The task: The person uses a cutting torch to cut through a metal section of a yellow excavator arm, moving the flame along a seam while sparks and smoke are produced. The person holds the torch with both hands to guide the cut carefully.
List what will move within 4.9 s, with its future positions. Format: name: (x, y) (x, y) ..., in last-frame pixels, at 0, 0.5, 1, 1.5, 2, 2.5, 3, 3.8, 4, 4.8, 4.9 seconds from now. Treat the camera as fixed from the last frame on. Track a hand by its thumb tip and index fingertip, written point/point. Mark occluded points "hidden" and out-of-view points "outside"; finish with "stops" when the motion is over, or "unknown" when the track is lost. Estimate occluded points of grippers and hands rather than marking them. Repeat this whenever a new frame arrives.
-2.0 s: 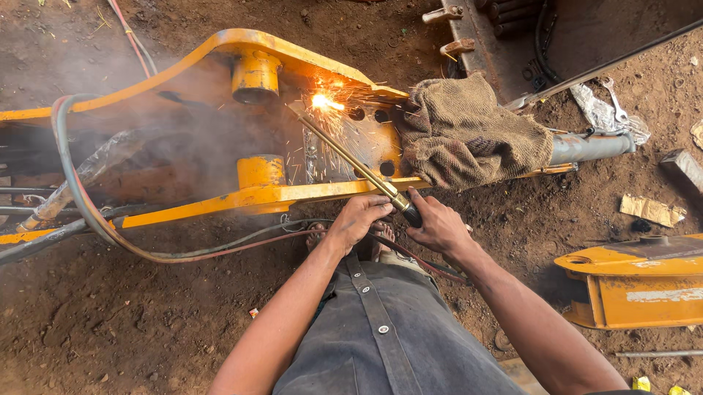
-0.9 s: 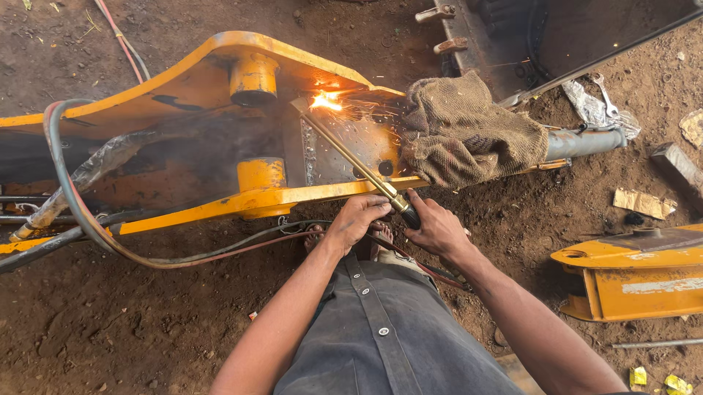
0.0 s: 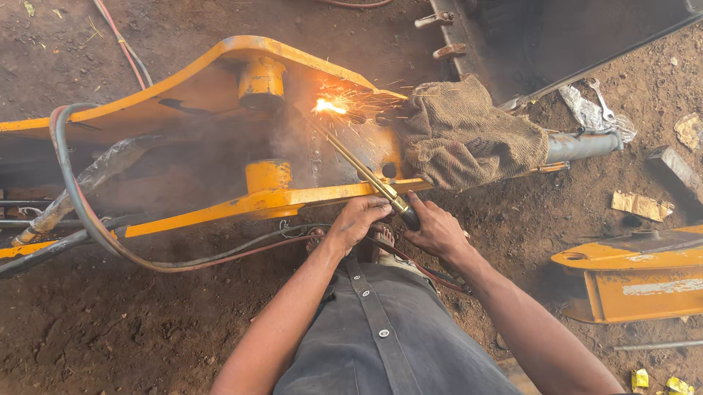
left hand: (388, 209)/(395, 205) (388, 209)/(395, 206) (385, 208)/(393, 208) (381, 205)/(389, 205) (376, 197)/(380, 195) (374, 200)/(378, 200) (379, 206)/(384, 208) (379, 205)/(386, 207) (379, 204)/(385, 205) stops
right hand: (409, 234)/(413, 189) (409, 235)/(413, 191) (408, 236)/(412, 192) (405, 234)/(408, 191) (400, 224)/(404, 180) (394, 231)/(404, 186) (396, 236)/(408, 194) (395, 236)/(407, 193) (397, 235)/(406, 191) (392, 232)/(402, 189) (392, 232)/(403, 189)

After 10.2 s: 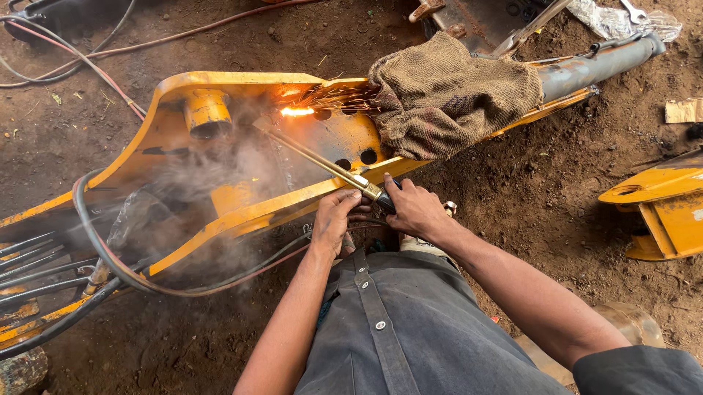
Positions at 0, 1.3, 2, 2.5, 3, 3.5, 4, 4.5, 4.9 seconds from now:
right hand: (390, 221)/(390, 172) (386, 226)/(389, 178) (383, 231)/(388, 183) stops

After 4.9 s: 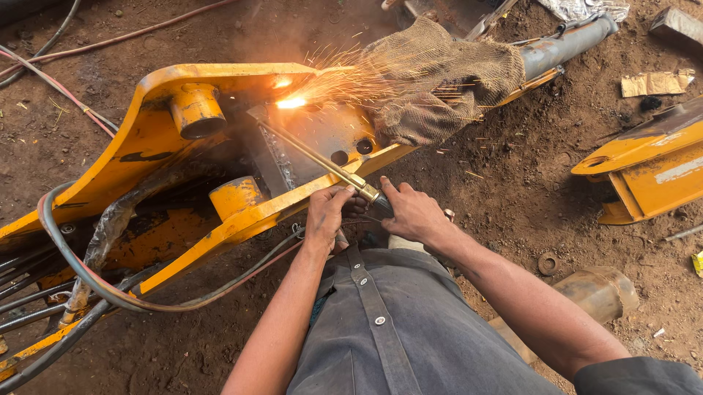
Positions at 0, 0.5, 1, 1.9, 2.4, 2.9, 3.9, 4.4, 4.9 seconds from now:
brass cutting torch with black handle: (343, 174) (343, 173) (359, 161) (667, 198) (613, 152) (620, 100) (542, 152) (360, 174) (342, 169)
left hand: (351, 189)/(361, 195) (352, 188)/(361, 194) (385, 194)/(391, 189) (249, 329)/(286, 315) (233, 328)/(271, 311) (298, 328)/(327, 318) (282, 349)/(309, 339) (390, 211)/(396, 216) (368, 183)/(374, 191)
right hand: (386, 225)/(385, 175) (386, 224)/(387, 174) (410, 216)/(405, 179) (646, 209)/(660, 167) (585, 237)/(599, 210) (595, 206)/(610, 185) (533, 259)/(543, 225) (415, 236)/(414, 200) (390, 224)/(392, 187)

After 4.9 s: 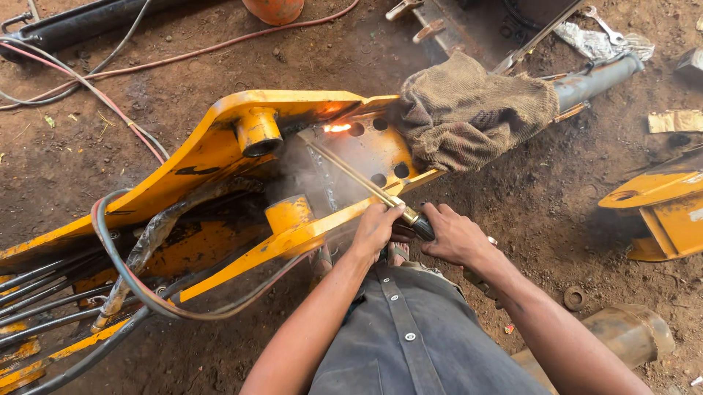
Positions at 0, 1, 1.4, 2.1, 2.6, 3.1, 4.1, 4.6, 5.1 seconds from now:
right hand: (423, 248)/(425, 211) (416, 252)/(425, 203) (416, 251)/(424, 202) (415, 252)/(422, 201) (416, 251)/(421, 200) (414, 251)/(419, 202) (411, 250)/(418, 200) stops

